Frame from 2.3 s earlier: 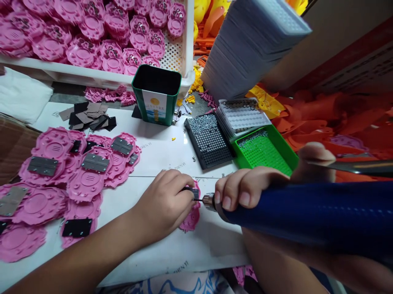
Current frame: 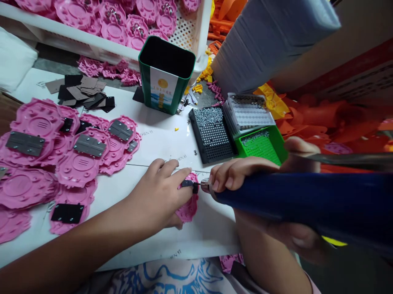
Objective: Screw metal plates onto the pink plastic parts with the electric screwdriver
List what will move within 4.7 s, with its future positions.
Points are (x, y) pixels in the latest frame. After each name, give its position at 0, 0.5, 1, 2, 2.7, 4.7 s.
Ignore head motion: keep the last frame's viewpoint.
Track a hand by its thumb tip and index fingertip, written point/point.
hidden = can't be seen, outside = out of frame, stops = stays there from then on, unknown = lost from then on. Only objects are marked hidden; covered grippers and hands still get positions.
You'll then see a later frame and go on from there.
blue electric screwdriver: (307, 198) outside (372, 99) (348, 106) (349, 109) (269, 209)
pink plastic part with black plate: (188, 200) (190, 197) (187, 200) (180, 204) (178, 204) (177, 194)
left hand: (180, 221)/(186, 193) (183, 187)/(190, 186) (177, 195)/(182, 178) (162, 197)/(176, 188) (163, 196)/(177, 186) (163, 188)/(174, 175)
right hand: (296, 235)/(268, 158) outside/(362, 106) (314, 107)/(306, 88) (311, 109)/(286, 114) (326, 108)/(305, 87) (274, 216)/(261, 203)

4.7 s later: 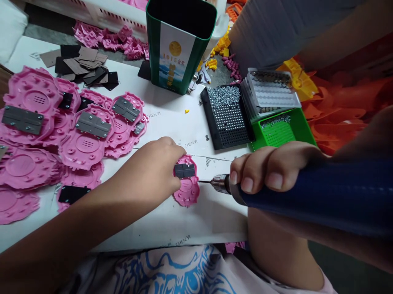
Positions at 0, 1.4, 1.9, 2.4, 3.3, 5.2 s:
blue electric screwdriver: (313, 196) (312, 205) hidden outside hidden hidden
pink plastic part with black plate: (185, 181) (191, 188) (191, 183) (191, 163) (202, 175) (202, 174)
left hand: (171, 174)/(182, 162) (182, 203)/(196, 163) (194, 209)/(202, 153) (189, 187)/(202, 156) (198, 185)/(203, 158) (197, 186)/(199, 166)

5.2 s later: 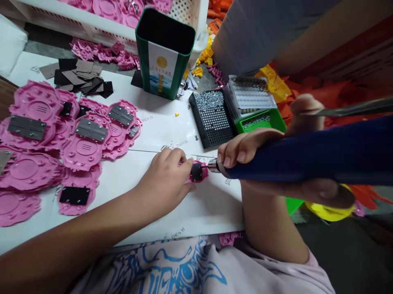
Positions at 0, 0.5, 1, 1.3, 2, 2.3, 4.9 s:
blue electric screwdriver: hidden (369, 69) (387, 65) outside (346, 168) (324, 164) hidden
pink plastic part with black plate: (194, 172) (198, 186) (198, 185) (198, 184) (199, 181) (199, 181) (197, 185)
left hand: (190, 184)/(191, 165) (191, 188)/(204, 173) (192, 189)/(202, 170) (192, 189)/(200, 170) (193, 185)/(196, 170) (193, 186)/(197, 169) (194, 192)/(195, 173)

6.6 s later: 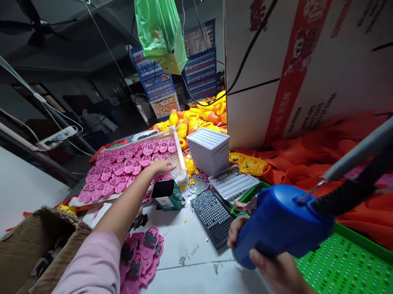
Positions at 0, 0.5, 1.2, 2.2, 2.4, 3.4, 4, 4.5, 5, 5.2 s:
blue electric screwdriver: (279, 225) (281, 225) (292, 221) (291, 229) (289, 223) (295, 214) (289, 220) (289, 222) (282, 225) (283, 226)
pink plastic part: hidden (169, 159) (176, 189) (196, 267) (196, 267) (196, 267) (196, 267) (196, 267) (204, 263) (206, 262)
black metal plate: hidden hidden hidden hidden hidden (146, 214) (167, 253) (192, 257) (200, 264) (201, 263)
left hand: (171, 169)/(169, 165) (176, 171)/(172, 167) (176, 245)/(169, 207) (155, 218)/(155, 215) (157, 205)/(154, 198) (154, 217)/(151, 212) (162, 267)/(159, 244) (194, 269)/(192, 245) (199, 270)/(207, 271) (198, 274)/(208, 272)
right hand: (251, 246)/(238, 218) (248, 246)/(237, 223) (255, 248)/(246, 228) (255, 263)/(249, 241) (253, 256)/(246, 225) (253, 246)/(248, 222) (255, 252)/(245, 212) (255, 249)/(246, 203) (256, 249)/(248, 204) (255, 249)/(245, 210)

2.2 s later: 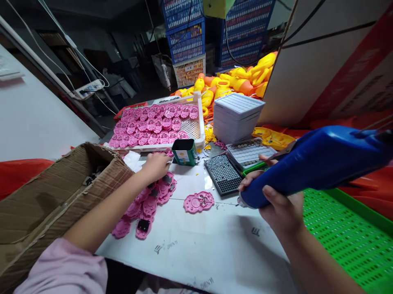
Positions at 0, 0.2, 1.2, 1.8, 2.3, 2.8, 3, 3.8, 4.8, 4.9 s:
blue electric screwdriver: (307, 166) (307, 162) (316, 157) (307, 161) (306, 162) (298, 164) (299, 164) (294, 123) (270, 129) (270, 130)
pink plastic part: (199, 202) (199, 202) (199, 202) (199, 202) (199, 202) (207, 200) (208, 201) (216, 211) stops
black metal plate: hidden hidden (162, 163) (184, 180) (200, 191) (204, 198) (205, 198) (211, 206) stops
left hand: (170, 166)/(170, 164) (172, 158)/(169, 153) (168, 166)/(166, 163) (182, 183)/(177, 175) (200, 198)/(201, 184) (203, 201)/(209, 203) (202, 203)/(210, 204) (210, 210)/(214, 210) stops
right hand: (262, 185)/(257, 179) (261, 182)/(258, 169) (263, 177)/(261, 168) (264, 180)/(261, 160) (264, 178)/(264, 153) (265, 179)/(267, 153) (264, 179)/(262, 157) (253, 142)/(256, 140) (243, 149)/(243, 154) (243, 149)/(243, 154)

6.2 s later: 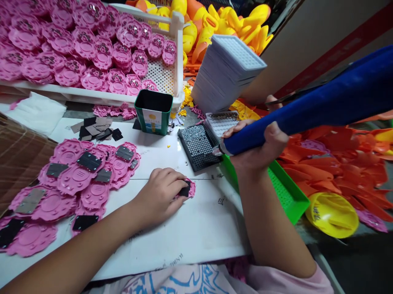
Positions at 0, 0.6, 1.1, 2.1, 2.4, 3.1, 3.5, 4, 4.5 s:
blue electric screwdriver: (310, 106) (269, 163) (247, 166) (237, 169) (258, 161) (280, 118) (274, 120) (272, 120) (280, 124)
left hand: (184, 195)/(187, 190) (187, 192)/(188, 189) (186, 193)/(188, 190) (185, 193)/(187, 196) (184, 193)/(187, 196) (186, 195)/(188, 184) (184, 195)/(190, 184) (188, 197)/(187, 181) (185, 198)/(188, 181)
right hand: (268, 123)/(254, 126) (288, 180)/(267, 132) (262, 182)/(253, 137) (237, 189)/(220, 152) (292, 168)/(271, 124) (262, 122)/(245, 131) (260, 122)/(245, 129) (257, 123)/(244, 122) (278, 124)/(269, 100)

